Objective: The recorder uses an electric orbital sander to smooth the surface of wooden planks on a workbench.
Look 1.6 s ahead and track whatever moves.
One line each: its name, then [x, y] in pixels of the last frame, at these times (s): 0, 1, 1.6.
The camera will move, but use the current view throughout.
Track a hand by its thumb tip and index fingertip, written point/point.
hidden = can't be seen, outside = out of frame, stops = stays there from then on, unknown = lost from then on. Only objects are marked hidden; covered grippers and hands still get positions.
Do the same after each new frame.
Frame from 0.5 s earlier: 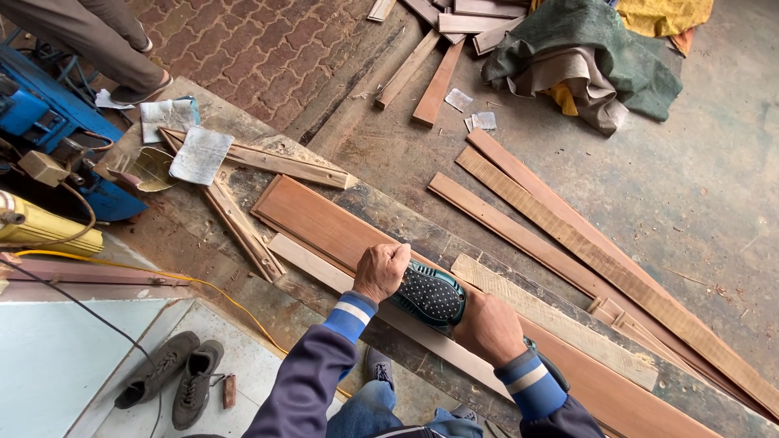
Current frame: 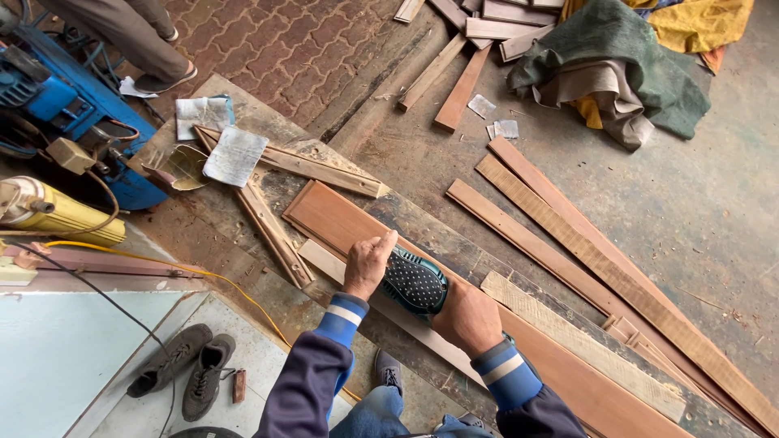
teal and black electric sander: [414, 282] [335, 242] [519, 381]
left hand: [387, 231]/[384, 254] [315, 203]/[323, 205] [489, 326]/[489, 325]
right hand: [433, 306]/[437, 283] [369, 272]/[381, 255] [565, 427]/[565, 410]

